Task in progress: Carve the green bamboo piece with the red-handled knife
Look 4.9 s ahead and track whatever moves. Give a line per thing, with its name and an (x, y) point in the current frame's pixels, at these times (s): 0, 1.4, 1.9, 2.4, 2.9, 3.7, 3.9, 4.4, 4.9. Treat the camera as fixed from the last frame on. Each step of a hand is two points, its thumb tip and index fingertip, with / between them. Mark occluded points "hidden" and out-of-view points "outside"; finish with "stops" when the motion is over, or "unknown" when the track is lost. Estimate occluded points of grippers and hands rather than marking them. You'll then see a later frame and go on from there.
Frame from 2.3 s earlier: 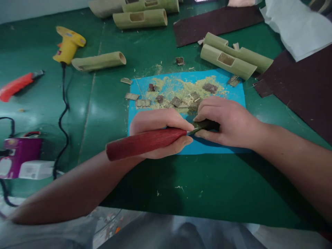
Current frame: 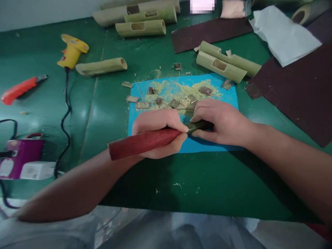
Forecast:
red-handled carving knife: (150, 141) (153, 137) (150, 137) (151, 138) (134, 136) (139, 141) (131, 140) (144, 136) (134, 133)
left hand: (186, 133)/(187, 136) (190, 133)/(190, 134) (188, 135)/(187, 130) (189, 134)/(190, 133) (179, 129)/(178, 130) (183, 129)/(177, 136) (177, 129)/(173, 134) (184, 130)/(183, 133) (177, 127)/(178, 128)

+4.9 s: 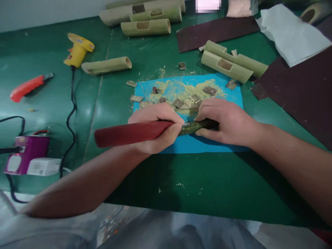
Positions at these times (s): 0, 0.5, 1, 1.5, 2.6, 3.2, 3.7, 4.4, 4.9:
red-handled carving knife: (140, 132) (139, 138) (152, 134) (153, 134) (141, 136) (139, 139) (153, 133) (141, 139) (143, 137)
left hand: (182, 127)/(183, 128) (186, 130)/(179, 136) (191, 132)/(190, 129) (192, 132)/(191, 128) (184, 128)/(184, 129) (186, 129)/(176, 135) (191, 132)/(191, 128) (184, 130)/(175, 136) unknown

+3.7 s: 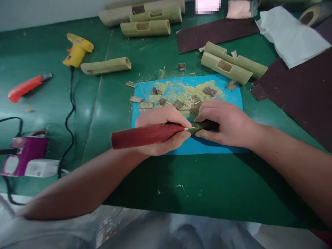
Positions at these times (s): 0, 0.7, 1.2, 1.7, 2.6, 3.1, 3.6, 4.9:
red-handled carving knife: (153, 135) (141, 141) (143, 138) (145, 136) hidden hidden (124, 106) (134, 106)
left hand: (191, 133)/(191, 130) (184, 131)/(175, 137) unknown

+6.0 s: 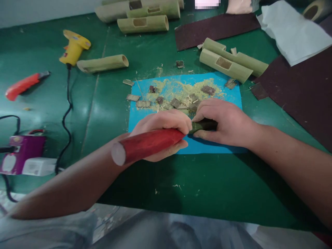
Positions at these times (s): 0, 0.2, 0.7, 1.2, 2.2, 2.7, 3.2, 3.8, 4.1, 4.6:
red-handled carving knife: (152, 142) (152, 141) (142, 129) (148, 106) (152, 124) (141, 125) (138, 127) (149, 132) (151, 138) (152, 140)
left hand: (190, 150)/(188, 138) (187, 144)/(189, 135) (182, 134)/(182, 133) (171, 123)/(183, 117) (186, 137)/(190, 128) (184, 131)/(182, 131) (180, 137)/(184, 127) (185, 145)/(189, 131) (186, 147)/(190, 135) (187, 148)/(190, 136)

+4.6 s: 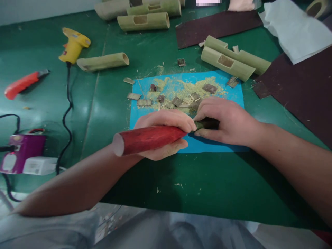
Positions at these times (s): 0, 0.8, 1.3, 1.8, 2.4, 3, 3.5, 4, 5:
red-handled carving knife: (154, 138) (157, 151) (147, 156) (156, 166) (165, 177) (185, 165) (184, 159) (188, 156) (184, 158)
dark green bamboo piece: (199, 124) (200, 123) (195, 125) (194, 125) (194, 125) (195, 122) (196, 118) stops
left hand: (189, 147)/(193, 134) (193, 145)/(195, 138) (188, 140)/(186, 139) unknown
right hand: (196, 133)/(199, 128) (196, 131)/(201, 127) (196, 131)/(201, 126) (196, 131)/(200, 126) (196, 130)/(200, 126) (197, 126)/(201, 123) (198, 123)/(204, 119) stops

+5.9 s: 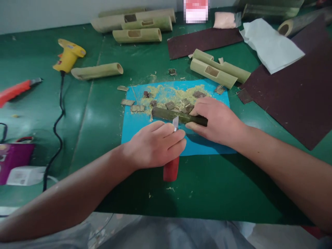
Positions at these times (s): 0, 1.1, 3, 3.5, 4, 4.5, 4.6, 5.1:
red-handled carving knife: (173, 154) (168, 152) hidden (130, 104) (138, 106) (138, 104) (140, 99) (134, 86)
dark green bamboo piece: (186, 118) (178, 109) (181, 123) (181, 127) stops
right hand: (189, 123)/(196, 123) (185, 125)/(194, 120) (190, 129)/(194, 128) (188, 131)/(191, 128) (186, 133)/(189, 133) (186, 133)/(190, 133) (186, 133)/(190, 132) (187, 133)/(188, 130)

